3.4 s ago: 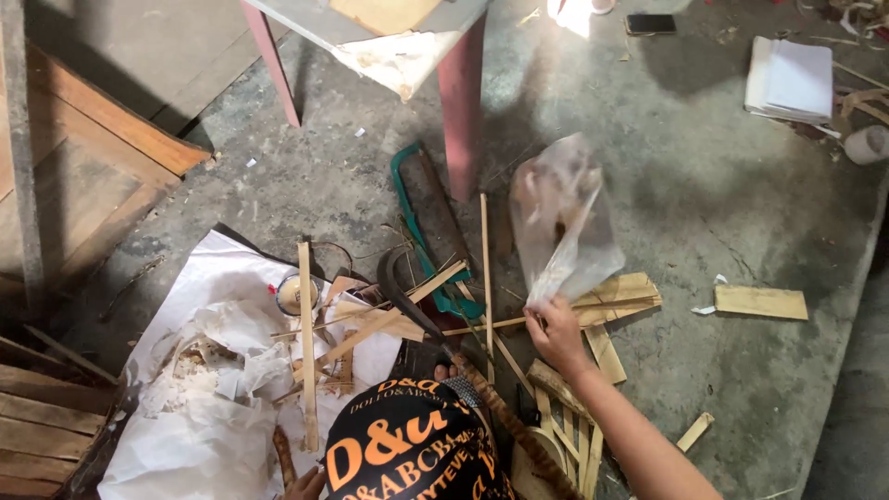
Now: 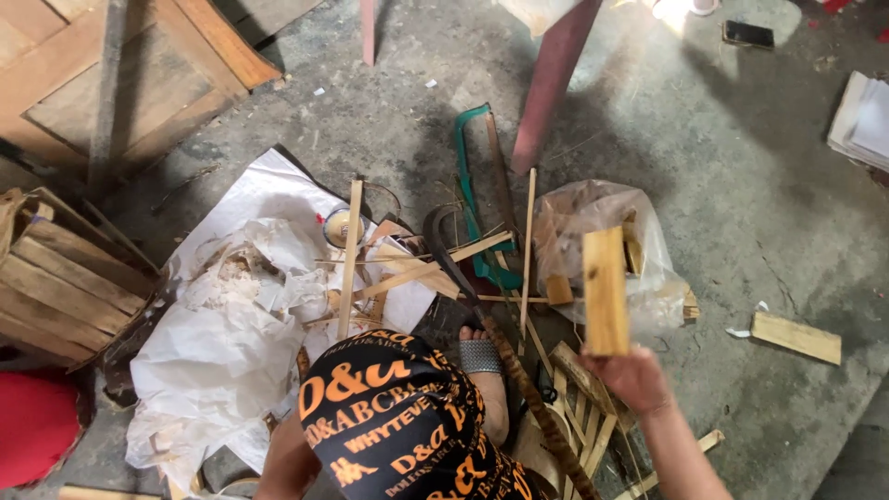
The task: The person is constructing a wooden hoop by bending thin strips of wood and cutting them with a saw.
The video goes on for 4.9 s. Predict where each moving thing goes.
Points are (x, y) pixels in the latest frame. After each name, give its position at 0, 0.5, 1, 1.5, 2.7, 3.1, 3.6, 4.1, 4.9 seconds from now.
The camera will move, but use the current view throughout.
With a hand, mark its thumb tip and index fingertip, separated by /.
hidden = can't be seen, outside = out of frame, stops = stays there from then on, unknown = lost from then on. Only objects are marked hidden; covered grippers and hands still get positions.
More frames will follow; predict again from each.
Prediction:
wide flat wooden slat: (606, 292) (379, 255) (139, 399) (177, 378) (120, 436) (119, 444) (126, 437) (110, 441) (91, 467)
left hand: (339, 472)/(346, 476) (250, 410)/(237, 357) (83, 469)/(138, 374) (134, 435)/(148, 384) (98, 459)/(125, 419) (99, 461)/(115, 421) (106, 453)/(124, 420) (95, 456)/(114, 429) (86, 485)/(72, 477)
right hand: (632, 351)/(599, 329) (425, 346)/(399, 312) (249, 428)/(212, 371) (280, 393)/(274, 340) (504, 294)/(511, 273) (508, 276)/(504, 250) (502, 289)/(497, 254) (511, 282)/(515, 266) (523, 224)/(523, 205)

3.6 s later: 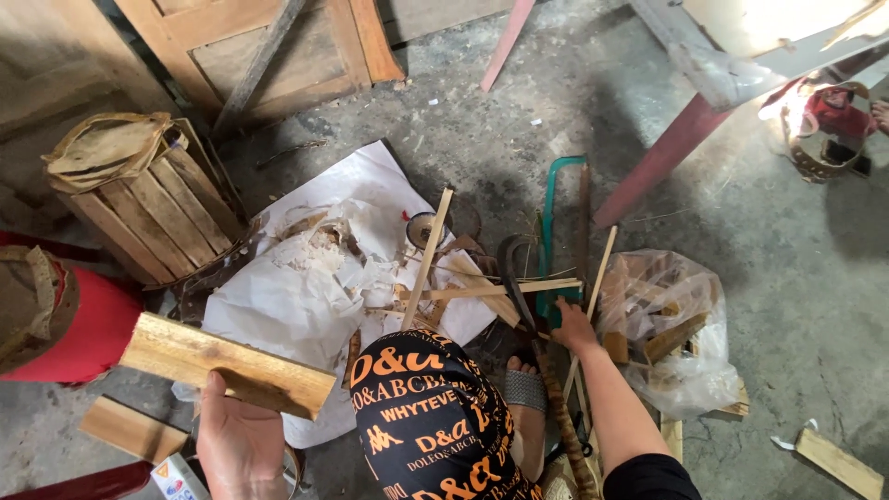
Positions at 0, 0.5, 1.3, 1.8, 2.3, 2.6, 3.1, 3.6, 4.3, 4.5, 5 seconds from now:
wide flat wooden slat: (228, 367) (218, 366) (199, 384) (263, 314) (282, 290) (282, 292) (294, 295) (285, 297) (279, 300) stops
teal hacksaw: (563, 240) (577, 244) (604, 244) (429, 115) (310, 202) (282, 230) (275, 262) (268, 265) (274, 261) (277, 259) (269, 247)
left hand: (213, 376)/(227, 350) (204, 375)/(222, 356) (193, 400)/(179, 388) (260, 326)/(263, 307) (289, 284)/(295, 273) (288, 291)/(295, 275) (297, 278)/(298, 275) (290, 287)/(301, 280) (301, 281)/(305, 276) (300, 279)/(307, 274) (295, 264)/(312, 277)
right hand: (555, 331)/(558, 297) (570, 328)/(576, 313) (638, 277)/(639, 259) (545, 242)/(556, 237) (394, 271)/(398, 292) (365, 296)/(380, 310) (359, 326)/(367, 321) (345, 339)/(361, 339) (347, 341)/(363, 340) (351, 345)/(362, 341) (339, 328)/(350, 329)

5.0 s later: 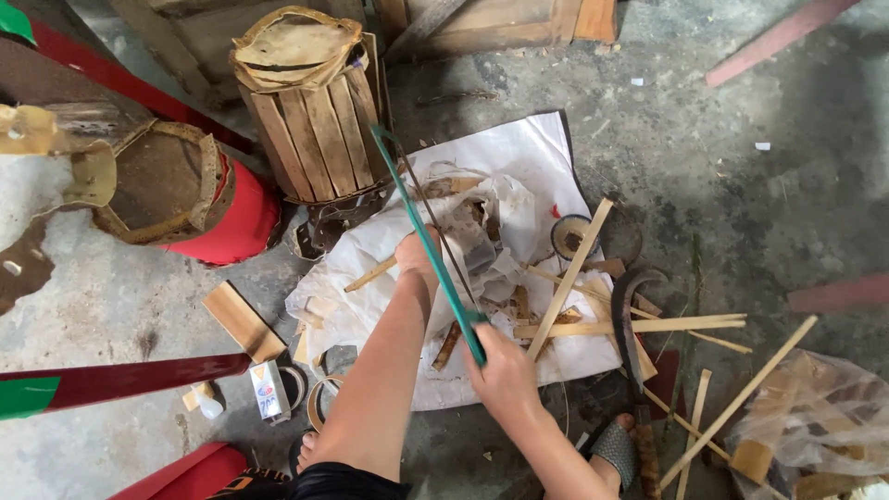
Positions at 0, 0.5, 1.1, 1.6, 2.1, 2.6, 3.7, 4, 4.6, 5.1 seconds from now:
teal hacksaw: (431, 242) (428, 242) (423, 243) (440, 266) (466, 246) (447, 275) (441, 261) stops
left hand: (424, 233)/(435, 250) (427, 239)/(433, 255) (418, 245)/(427, 243) (429, 249)/(433, 256) (424, 256)/(435, 251) (434, 243)/(440, 246) (435, 250)/(440, 255) (428, 240)/(434, 254) (427, 246)/(432, 255) (423, 248)/(431, 254)
right hand: (462, 343)/(471, 345) (460, 341)/(471, 341) (451, 343)/(470, 356) (470, 365)/(487, 382) (498, 346)/(509, 366) (480, 384)/(497, 394) (474, 365)/(487, 380) (474, 385)/(491, 397) (472, 389)/(487, 402) (470, 373)/(489, 387)

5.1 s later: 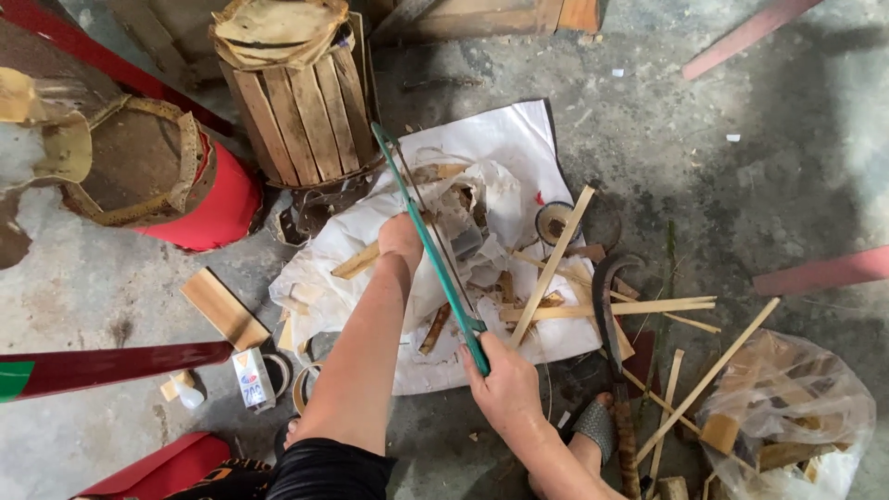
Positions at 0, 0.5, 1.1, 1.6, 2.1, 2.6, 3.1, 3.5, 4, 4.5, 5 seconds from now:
teal hacksaw: (432, 247) (412, 209) (410, 203) (413, 211) (428, 243) (424, 246) (420, 207) (440, 255) (436, 253) (429, 240) (425, 241)
right hand: (461, 350)/(479, 364) (443, 302)/(453, 315) (436, 295)/(448, 309) (440, 312)/(454, 321) (452, 348)/(462, 347) (449, 349)/(461, 346) (443, 298)/(455, 310) (464, 355)/(476, 366) (464, 364)/(479, 369) (454, 342)/(466, 351) (449, 346)/(461, 345)

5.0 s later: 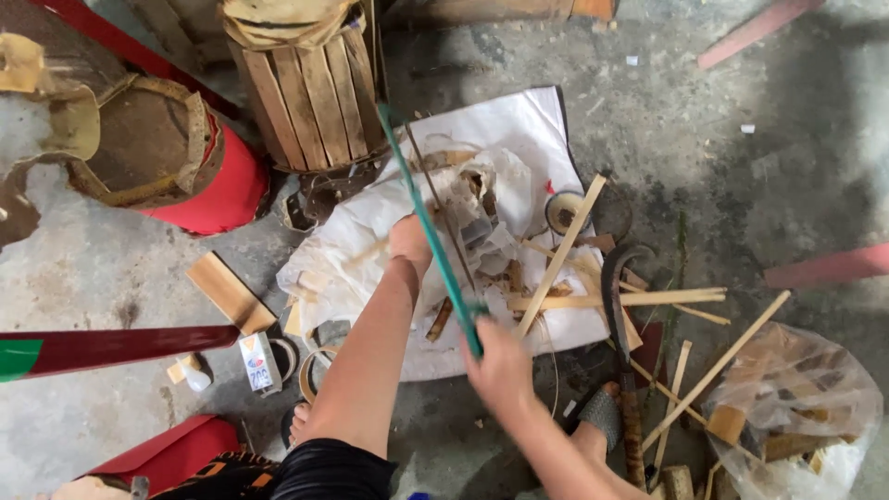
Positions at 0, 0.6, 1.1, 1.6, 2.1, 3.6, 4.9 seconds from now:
wide flat wooden slat: (388, 240) (390, 238) (391, 242) (391, 240) (386, 243) (455, 286) (478, 338)
teal hacksaw: (435, 229) (423, 200) (421, 201) (415, 199) (417, 215) (643, 250) (615, 287)
left hand: (430, 221)/(430, 233) (423, 231)/(429, 230) (426, 227)/(431, 230) (427, 227)/(432, 230) (424, 205)/(429, 229) (417, 261)/(409, 245) (398, 296)/(410, 310)
right hand: (458, 335)/(470, 335) (448, 298)/(460, 309) (446, 295)/(457, 302) (445, 294)/(453, 298) (441, 317)/(454, 320) (609, 325)/(619, 333) (528, 356)/(521, 345)

